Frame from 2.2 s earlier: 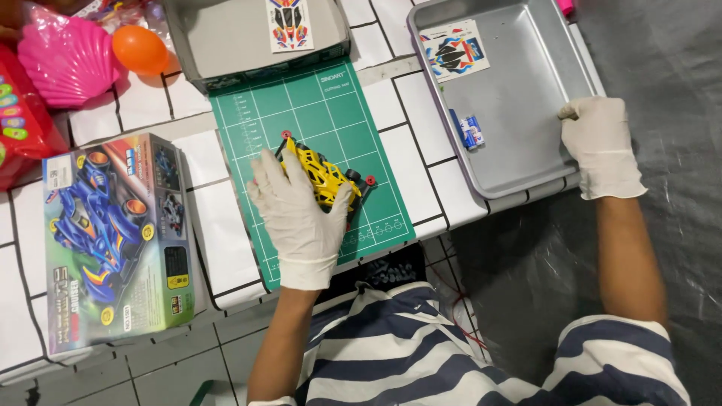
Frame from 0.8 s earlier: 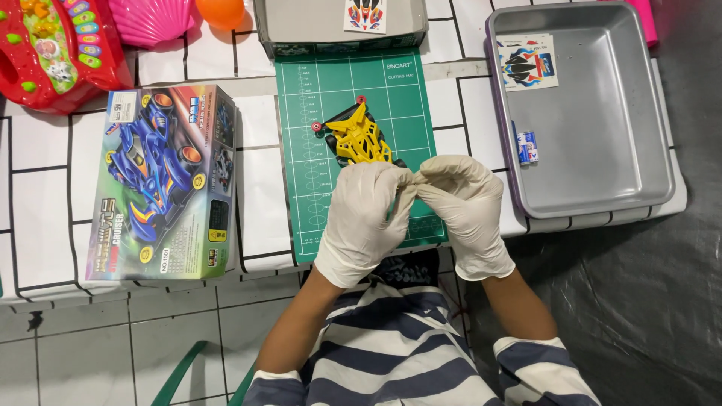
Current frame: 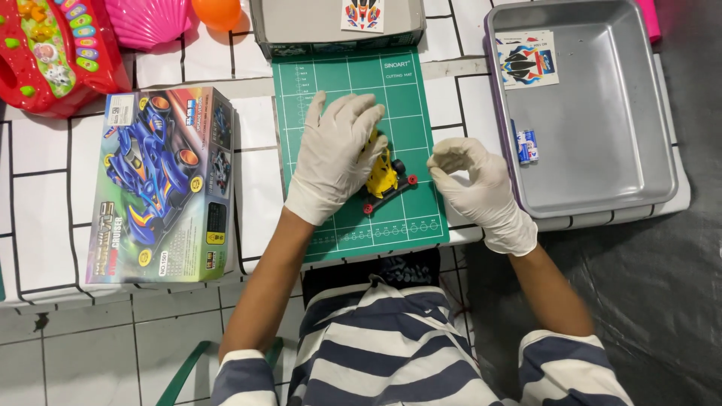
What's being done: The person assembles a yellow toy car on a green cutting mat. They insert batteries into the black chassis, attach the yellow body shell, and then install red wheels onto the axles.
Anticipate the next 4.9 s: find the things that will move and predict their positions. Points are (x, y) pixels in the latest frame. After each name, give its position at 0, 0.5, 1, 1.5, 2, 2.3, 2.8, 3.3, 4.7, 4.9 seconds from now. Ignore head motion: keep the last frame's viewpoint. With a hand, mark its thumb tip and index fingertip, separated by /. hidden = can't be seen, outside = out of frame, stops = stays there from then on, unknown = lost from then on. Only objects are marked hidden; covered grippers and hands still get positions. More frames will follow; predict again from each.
left hand: (388, 140)/(383, 109) (389, 144)/(370, 109) stops
right hand: (426, 168)/(434, 150) (414, 170)/(410, 167) (414, 170)/(410, 171) (410, 172)/(405, 177) (410, 172)/(403, 175) (412, 174)/(404, 176) (416, 172)/(404, 177) (410, 172)/(402, 176) (416, 174)/(404, 169) (419, 170)/(410, 158)

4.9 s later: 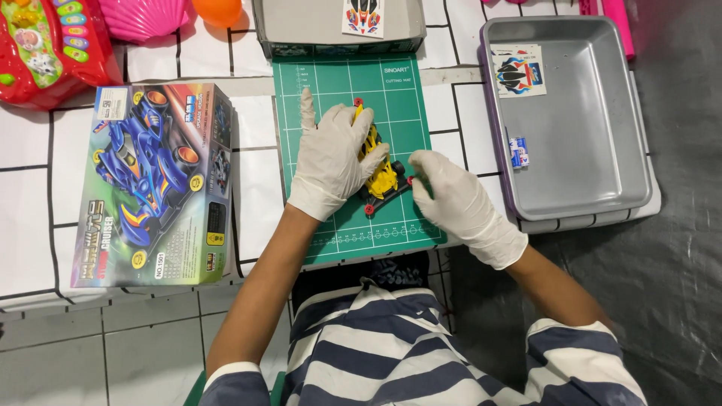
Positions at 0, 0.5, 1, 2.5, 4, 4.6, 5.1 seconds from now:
left hand: (387, 146)/(369, 112) (378, 143)/(376, 98) (363, 174)/(379, 140) (381, 163)/(373, 130) stops
right hand: (419, 174)/(411, 162) (568, 68)/(569, 56) (566, 67)/(559, 58) (422, 177)/(435, 163) (425, 179)/(423, 172) (428, 178)/(424, 172) (424, 172)/(418, 175)

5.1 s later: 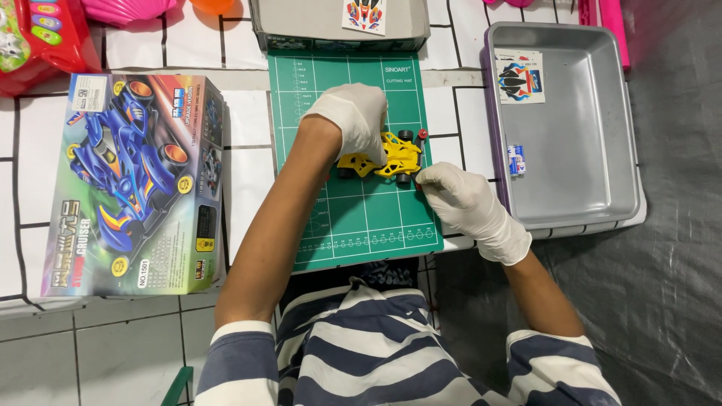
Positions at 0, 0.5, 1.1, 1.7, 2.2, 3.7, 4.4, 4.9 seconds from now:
right hand: (424, 178)/(418, 181) (425, 181)/(418, 182) (426, 181)/(421, 184) (427, 181)/(419, 183) (426, 187)/(423, 180) (426, 183)/(427, 190) stops

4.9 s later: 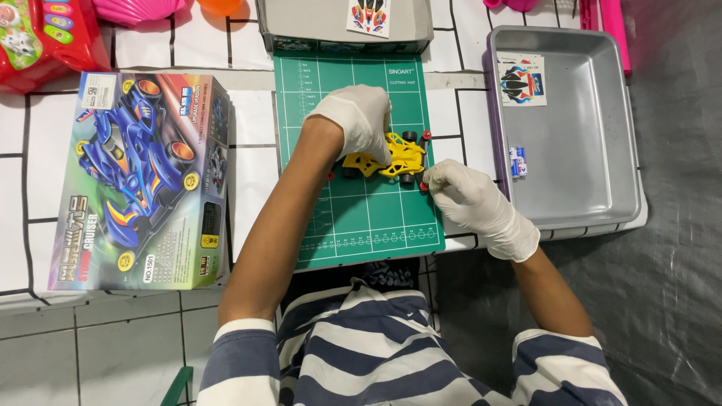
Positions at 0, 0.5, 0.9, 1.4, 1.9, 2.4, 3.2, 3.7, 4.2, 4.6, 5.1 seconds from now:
yellow toy car with red rollers: (382, 158) (382, 159) (382, 159) (383, 159) (382, 158) (384, 159) (394, 160) (382, 153) (384, 150) (375, 140) (368, 135)
left hand: (385, 170)/(377, 133) (385, 169)/(376, 135) (384, 167)/(377, 135) (385, 169)/(376, 134) (386, 169)/(376, 137) (387, 169)/(378, 141) (404, 185)/(386, 146) (368, 169)/(396, 148) (391, 160)/(360, 161) (392, 126)/(342, 127) (383, 126)/(337, 115)
right hand: (431, 180)/(434, 191) (432, 183)/(432, 191) (430, 185)/(430, 190) (433, 182)/(433, 186) (433, 184)/(430, 191) (431, 189)/(431, 184) (586, 84)/(574, 70) (585, 81)/(578, 81) (576, 71)/(568, 70) (587, 84)/(581, 87) (584, 85)/(572, 81)

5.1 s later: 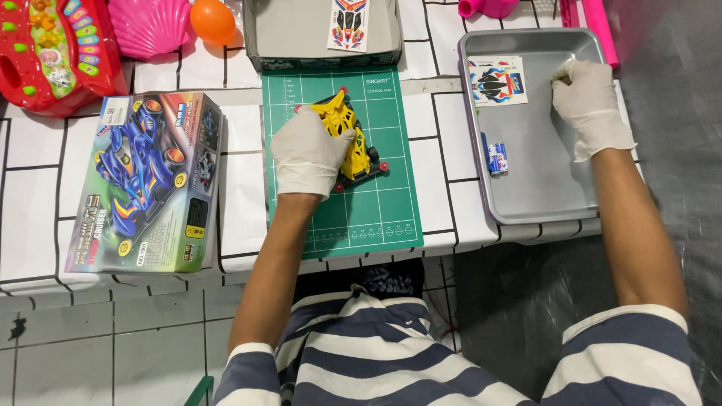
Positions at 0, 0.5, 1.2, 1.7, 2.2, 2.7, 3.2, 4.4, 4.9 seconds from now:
yellow toy car with red rollers: (343, 141) (334, 147) (334, 146) (336, 146) (335, 147) (344, 167) stops
left hand: (356, 131)/(313, 124) (346, 147)/(315, 133) (345, 147)/(312, 134) (346, 145)/(316, 136) (344, 148)/(318, 138) (352, 177)/(357, 140) (344, 174)/(359, 136) stops
right hand: (562, 84)/(551, 81) (563, 87)/(550, 72) (559, 107)/(554, 100) (546, 70)/(535, 58) (544, 72)/(530, 59) (411, 167)/(404, 154) (390, 164)/(400, 144) (389, 160)/(396, 149) (396, 164)/(399, 154)

